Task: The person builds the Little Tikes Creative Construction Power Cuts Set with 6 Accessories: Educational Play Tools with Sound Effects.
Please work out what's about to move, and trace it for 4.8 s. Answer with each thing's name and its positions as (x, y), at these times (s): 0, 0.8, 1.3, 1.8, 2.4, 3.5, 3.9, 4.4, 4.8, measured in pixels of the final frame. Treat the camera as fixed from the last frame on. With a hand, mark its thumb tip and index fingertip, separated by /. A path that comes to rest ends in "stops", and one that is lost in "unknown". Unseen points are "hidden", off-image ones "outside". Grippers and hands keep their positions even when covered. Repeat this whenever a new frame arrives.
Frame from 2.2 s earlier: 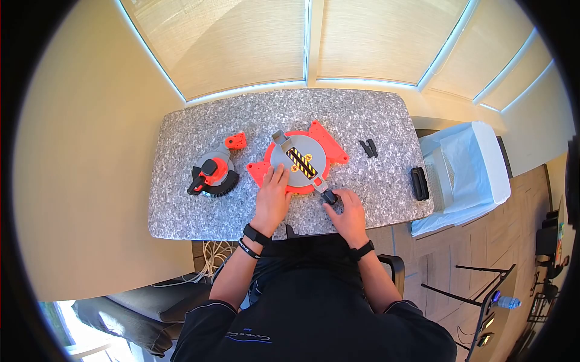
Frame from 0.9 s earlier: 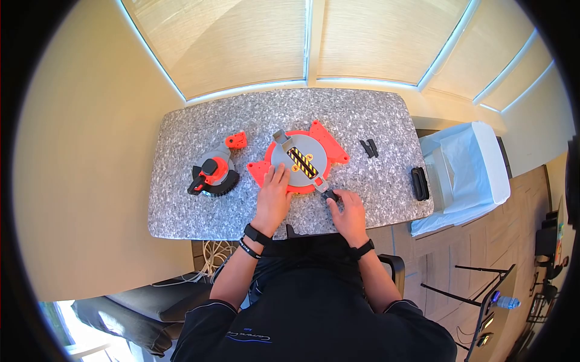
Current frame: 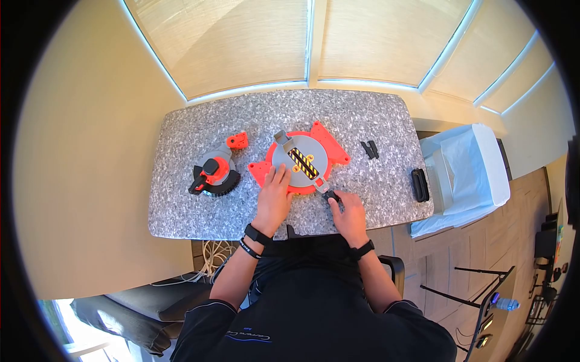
black screw knob: (332, 197) (309, 215) stops
right hand: (331, 199)/(336, 191) (344, 182)/(349, 171) (346, 165)/(351, 152) (345, 172)/(348, 162) (346, 188)/(348, 179) (346, 191)/(349, 183) (354, 183)/(358, 178) (377, 156)/(380, 154) (374, 147)/(375, 138)

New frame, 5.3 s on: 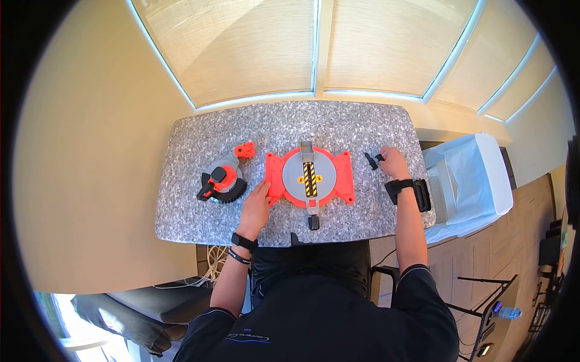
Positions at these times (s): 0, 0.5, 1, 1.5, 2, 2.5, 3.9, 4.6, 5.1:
small black fence piece: (380, 157) (384, 156) (388, 159) (366, 155) (349, 160) (337, 166) (334, 170) stops
right hand: (382, 159)/(381, 150) (383, 158)/(385, 152) (382, 155)/(384, 151) (374, 159)/(373, 149) (359, 160)/(357, 152) (346, 165)/(342, 158) (343, 170)/(339, 164) (342, 171)/(338, 165) (354, 169)/(349, 158)

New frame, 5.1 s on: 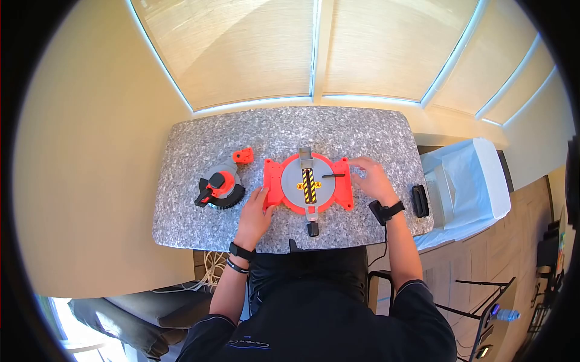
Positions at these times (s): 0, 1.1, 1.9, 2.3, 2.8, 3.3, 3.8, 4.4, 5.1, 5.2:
small black fence piece: hidden (369, 168) (374, 168) (367, 174) (331, 196) (309, 201) (286, 181) (281, 176) stops
left hand: (272, 205)/(267, 186) (278, 208)/(279, 199) (279, 209)/(280, 200) (280, 207)/(280, 197) (297, 210)/(296, 196) (304, 206)/(303, 197) (279, 183)/(280, 177) (273, 176)/(275, 171) stops
right hand: (353, 174)/(348, 163) (371, 171)/(372, 161) (378, 172)/(375, 162) (369, 174)/(370, 169) (334, 197)/(334, 190) (313, 203)/(312, 194) (322, 193)/(322, 179) (333, 196)/(333, 188) stops

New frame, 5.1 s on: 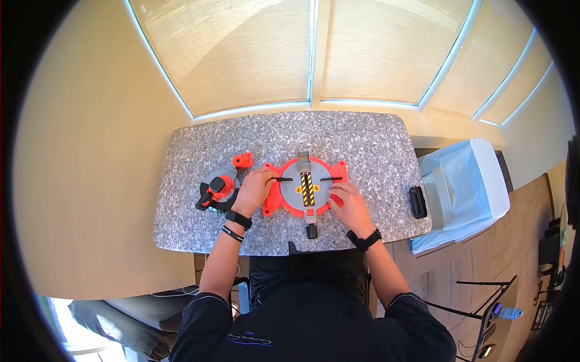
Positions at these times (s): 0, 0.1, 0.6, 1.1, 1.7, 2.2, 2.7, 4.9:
left hand: (275, 178)/(276, 176) (275, 178)/(276, 176) (274, 178)/(274, 176) (275, 180)/(275, 178) (275, 179)/(275, 177) (275, 188)/(275, 175) (267, 192)/(263, 174) (208, 204)/(200, 199)

